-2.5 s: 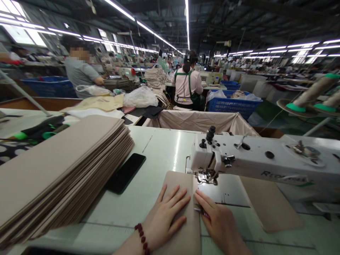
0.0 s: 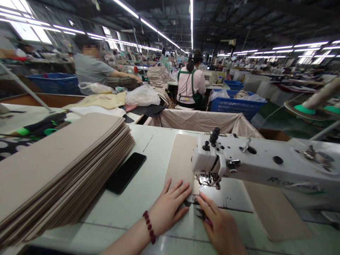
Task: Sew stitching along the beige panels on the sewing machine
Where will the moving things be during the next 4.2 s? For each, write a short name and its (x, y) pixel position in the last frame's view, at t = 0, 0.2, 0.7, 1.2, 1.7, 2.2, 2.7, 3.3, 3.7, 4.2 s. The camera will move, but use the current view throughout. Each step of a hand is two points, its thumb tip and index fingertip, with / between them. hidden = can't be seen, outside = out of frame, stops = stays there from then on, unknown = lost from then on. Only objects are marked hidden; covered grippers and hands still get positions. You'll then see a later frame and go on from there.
beige fabric panel: (182, 163) (182, 158) (184, 152) (183, 151) (184, 154) (174, 190) (146, 252) outside outside outside
small thread snips: (205, 218) (205, 217) (205, 216) (205, 216) (204, 215) (206, 218) (221, 244) outside outside outside
left hand: (188, 208)/(195, 190) (191, 202)/(195, 183) (192, 196)/(194, 176) (192, 196)/(194, 175) (192, 196)/(195, 176) (183, 179)/(182, 173) outside/(172, 241) outside outside outside
right hand: (211, 220)/(197, 198) (210, 219)/(197, 198) (210, 218)/(197, 197) (210, 218)/(197, 197) (210, 218)/(197, 198) (210, 218)/(196, 200) outside/(227, 250) outside outside outside

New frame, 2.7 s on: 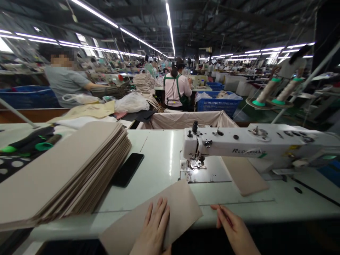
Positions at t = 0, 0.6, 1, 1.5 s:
beige fabric panel: (154, 220) (160, 214) (197, 246) outside
small thread snips: (207, 201) (224, 221) (234, 223) (231, 241)
left hand: (165, 242)/(173, 207) (178, 221)/(194, 213) (202, 228)/(190, 229) outside/(199, 248)
right hand: (219, 211)/(212, 206) (213, 218)/(212, 221) (217, 216)/(215, 224) (235, 244)/(232, 250)

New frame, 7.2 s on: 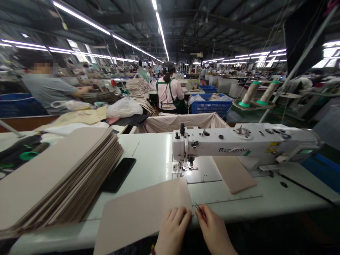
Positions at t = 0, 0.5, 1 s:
beige fabric panel: (146, 215) (148, 207) (147, 209)
small thread snips: (202, 214) (214, 220) (210, 231)
left hand: (185, 221)/(192, 213) (195, 218)/(198, 213) (192, 220)/(194, 224)
right hand: (197, 210)/(198, 216) (208, 218)/(209, 225) (204, 229)/(205, 230)

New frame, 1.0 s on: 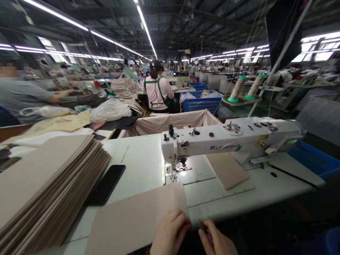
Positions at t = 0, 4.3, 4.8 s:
beige fabric panel: (138, 220) outside outside
small thread snips: (207, 232) hidden outside
left hand: (188, 224)/(190, 228) outside outside

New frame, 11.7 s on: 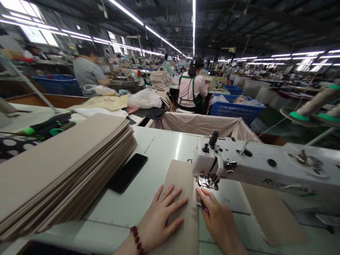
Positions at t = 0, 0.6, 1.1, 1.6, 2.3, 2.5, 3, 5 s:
beige fabric panel: (180, 205) (181, 191) (181, 175) (183, 163) (183, 155) (183, 154) (183, 155) (168, 232)
left hand: (180, 218)/(189, 199) (179, 217)/(189, 200) (180, 219)/(189, 201) (187, 207)/(192, 189) (190, 196)/(192, 178) (190, 196)/(192, 177) (189, 195)/(192, 177) outside/(197, 239)
right hand: (210, 208)/(197, 189) (210, 208)/(197, 189) (210, 208)/(198, 190) (210, 208)/(198, 190) (210, 208)/(199, 191) (210, 209)/(198, 191) (210, 209)/(198, 190) outside

